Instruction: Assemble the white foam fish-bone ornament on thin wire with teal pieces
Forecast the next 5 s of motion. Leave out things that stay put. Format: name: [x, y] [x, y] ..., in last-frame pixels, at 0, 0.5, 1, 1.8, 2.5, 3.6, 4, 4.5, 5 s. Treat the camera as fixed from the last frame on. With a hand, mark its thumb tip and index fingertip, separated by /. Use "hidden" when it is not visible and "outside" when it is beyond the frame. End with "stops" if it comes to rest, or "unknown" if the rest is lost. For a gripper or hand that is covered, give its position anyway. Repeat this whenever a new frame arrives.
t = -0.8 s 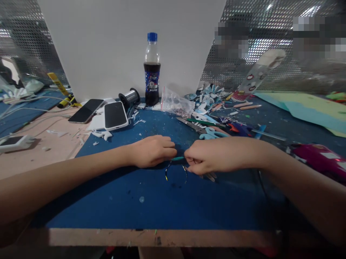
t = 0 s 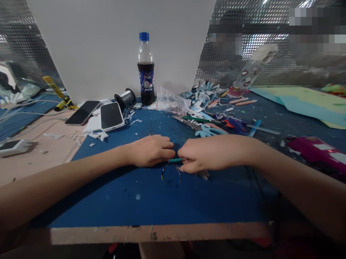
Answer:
teal piece on thin beaded wire: [175, 160] [174, 154] [158, 128] [144, 112] [152, 119] [166, 132] [165, 131] [151, 125] [141, 124]
dark blue hot glue gun: [234, 124] [234, 124] [234, 124] [234, 124] [234, 124] [234, 124] [233, 121] [222, 91] [177, 110]
left hand: [170, 158]/[168, 160] [168, 152]/[163, 156] [154, 128]/[149, 140] [144, 115]/[144, 126] [152, 122]/[151, 130] [158, 132]/[157, 140] [157, 132]/[157, 139] [147, 126]/[147, 134] [133, 127]/[134, 135]
right hand: [182, 169]/[205, 169] [184, 163]/[194, 165] [152, 147]/[155, 150] [168, 113]/[154, 132] [160, 123]/[167, 134] unknown

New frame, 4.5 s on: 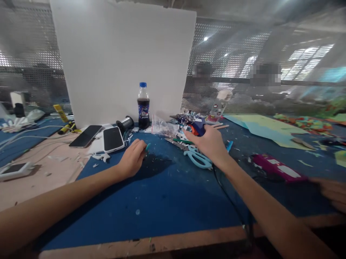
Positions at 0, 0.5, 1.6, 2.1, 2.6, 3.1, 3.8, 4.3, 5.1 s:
teal piece on thin beaded wire: [148, 147] [140, 147] [137, 143] stops
dark blue hot glue gun: [194, 126] [162, 136] [158, 141] stops
left hand: [145, 148]/[145, 155] [134, 149]/[135, 155] [134, 145]/[133, 152] stops
right hand: [186, 131]/[198, 136] [164, 144]/[173, 143] [166, 148]/[173, 148] stops

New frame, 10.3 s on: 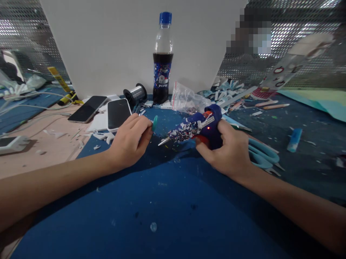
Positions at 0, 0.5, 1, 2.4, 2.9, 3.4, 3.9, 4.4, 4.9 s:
teal piece on thin beaded wire: [155, 123] [155, 123] [157, 126] [159, 130] stops
dark blue hot glue gun: [202, 125] [206, 119] [207, 117] [204, 119] stops
left hand: [149, 126]/[148, 137] [149, 127]/[148, 138] [151, 128]/[150, 137] [150, 127]/[153, 136] [150, 128]/[153, 136] [150, 129]/[153, 136] [150, 128]/[154, 137] stops
right hand: [198, 137]/[210, 137] [203, 133]/[216, 134] [199, 130]/[211, 130] [204, 133]/[213, 133] [205, 134]/[214, 133] [205, 134]/[214, 133] [204, 134]/[212, 133] [201, 133]/[212, 133] [200, 132]/[212, 132]

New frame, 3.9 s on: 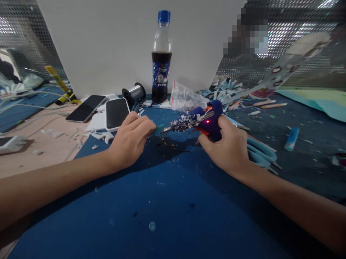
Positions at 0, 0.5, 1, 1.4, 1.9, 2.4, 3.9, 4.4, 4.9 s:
teal piece on thin beaded wire: [159, 129] [159, 130] [160, 130] [157, 124] [154, 122] [153, 122] [160, 131] [156, 124] [152, 124]
left hand: [149, 127]/[152, 136] [149, 128]/[153, 136] [150, 129]/[154, 137] [151, 127]/[151, 135] [149, 126]/[149, 134] [148, 126]/[147, 135] [151, 129]/[153, 135] [151, 128]/[149, 137] [149, 126]/[145, 135]

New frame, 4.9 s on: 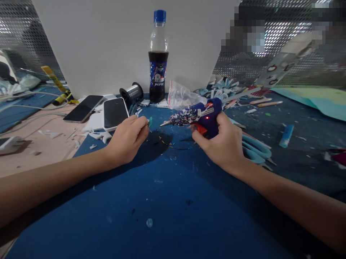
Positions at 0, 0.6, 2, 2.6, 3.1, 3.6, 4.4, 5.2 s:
dark blue hot glue gun: [201, 115] [200, 116] [192, 117] stops

